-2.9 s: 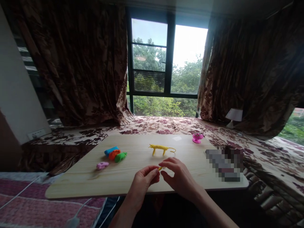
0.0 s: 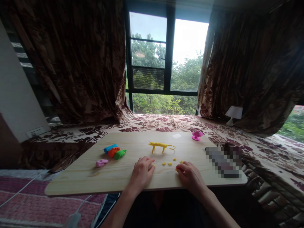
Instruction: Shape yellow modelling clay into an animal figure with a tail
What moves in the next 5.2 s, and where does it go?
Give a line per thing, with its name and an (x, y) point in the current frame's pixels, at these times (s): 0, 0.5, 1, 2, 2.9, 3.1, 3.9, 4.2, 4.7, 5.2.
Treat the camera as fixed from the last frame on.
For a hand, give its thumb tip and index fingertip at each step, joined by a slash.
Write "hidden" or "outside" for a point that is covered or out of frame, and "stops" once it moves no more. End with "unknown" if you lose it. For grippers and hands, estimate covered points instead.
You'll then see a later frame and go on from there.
small yellow clay piece: hidden (166, 172) hidden hidden hidden (141, 162) stops
left hand: (154, 166)/(158, 161) (166, 170)/(170, 170) (169, 174)/(173, 172) (149, 164)/(166, 158) (145, 162)/(144, 162) (142, 161)/(143, 159) (139, 160)/(151, 153) (138, 160)/(152, 153) (137, 160)/(150, 154) (154, 168)/(157, 160)
right hand: (179, 169)/(176, 171) (169, 173)/(166, 173) (170, 165)/(163, 156) (153, 181)/(154, 157) (156, 166)/(153, 167) (156, 165)/(154, 167) (143, 188)/(136, 173) (145, 189)/(140, 171) (142, 200)/(137, 179) (162, 164)/(157, 157)

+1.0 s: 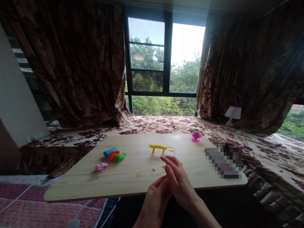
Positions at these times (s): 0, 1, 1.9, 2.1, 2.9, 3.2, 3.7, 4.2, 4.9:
left hand: (169, 176)/(173, 174) (149, 167)/(166, 161) (145, 165)/(144, 165) (142, 164)/(143, 161) (139, 163)/(151, 155) (138, 163)/(152, 156) (137, 163)/(150, 156) (154, 171)/(157, 162) (155, 166)/(156, 164)
right hand: (169, 167)/(163, 158) (153, 183)/(154, 159) (156, 168)/(154, 170) (156, 168)/(154, 170) (144, 191)/(137, 176) (145, 192)/(140, 174) (143, 203)/(137, 182) (162, 167)/(157, 160) (163, 164)/(163, 168)

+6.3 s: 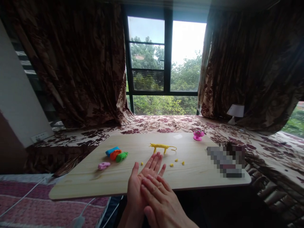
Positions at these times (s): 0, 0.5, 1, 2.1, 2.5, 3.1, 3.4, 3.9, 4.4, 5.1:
left hand: (141, 162)/(155, 154) (146, 164)/(158, 156) (145, 163)/(158, 156) (147, 152)/(147, 152) (144, 150)/(143, 148) (148, 161)/(160, 154) (148, 163)/(161, 157) (139, 161)/(156, 153) stops
right hand: (147, 203)/(142, 182) (150, 195)/(146, 175) (152, 192)/(148, 173) (180, 161)/(174, 159) (171, 165)/(171, 170) (158, 181)/(151, 177) (156, 188)/(150, 171) (151, 201)/(148, 176) (145, 214)/(145, 181) (150, 204)/(150, 174)

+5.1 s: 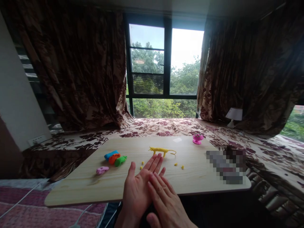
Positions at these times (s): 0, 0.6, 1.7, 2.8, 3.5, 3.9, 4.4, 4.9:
left hand: (139, 164)/(157, 156) (148, 164)/(162, 158) (163, 161)/(163, 157) (152, 167)/(161, 158) (150, 167)/(161, 160) (149, 167)/(160, 159) (146, 163)/(157, 156) (161, 170)/(162, 164)
right hand: (150, 210)/(150, 179) (152, 198)/(149, 175) (184, 165)/(182, 168) (158, 195)/(151, 176) (158, 192)/(151, 178) (158, 194)/(152, 176) (154, 207)/(150, 181) (167, 181)/(161, 166)

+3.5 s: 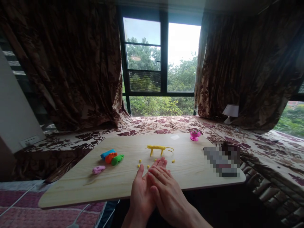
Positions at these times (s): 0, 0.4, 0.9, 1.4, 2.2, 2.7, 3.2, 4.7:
left hand: (146, 164)/(158, 157) (145, 164)/(157, 156) (142, 161)/(154, 153) (157, 167)/(159, 161) (144, 155)/(145, 150) (147, 163)/(159, 157) (142, 165)/(155, 158) (147, 164)/(161, 159)
right hand: (154, 189)/(147, 175) (154, 190)/(148, 173) (150, 204)/(146, 178) (163, 177)/(158, 163) (172, 158)/(173, 160) (156, 181)/(148, 180) (148, 203)/(142, 181) (161, 174)/(156, 172)

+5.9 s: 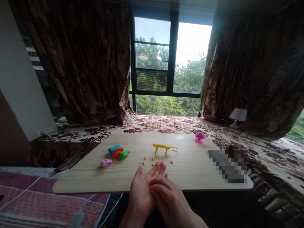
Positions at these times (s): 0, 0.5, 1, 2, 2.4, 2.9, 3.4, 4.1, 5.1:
left hand: (147, 165)/(159, 162) (141, 162)/(156, 155) (144, 163)/(159, 158) (142, 163)/(158, 155) (145, 164)/(161, 157) (159, 167)/(171, 165) (173, 180)/(173, 173) (171, 194)/(173, 176) (167, 190)/(170, 176)
right hand: (155, 196)/(148, 194) (147, 218)/(143, 192) (151, 209)/(148, 186) outside/(145, 196) (152, 216)/(149, 190) (168, 186)/(163, 183) (192, 173)/(186, 170) (192, 180)/(187, 171) (188, 173)/(186, 174)

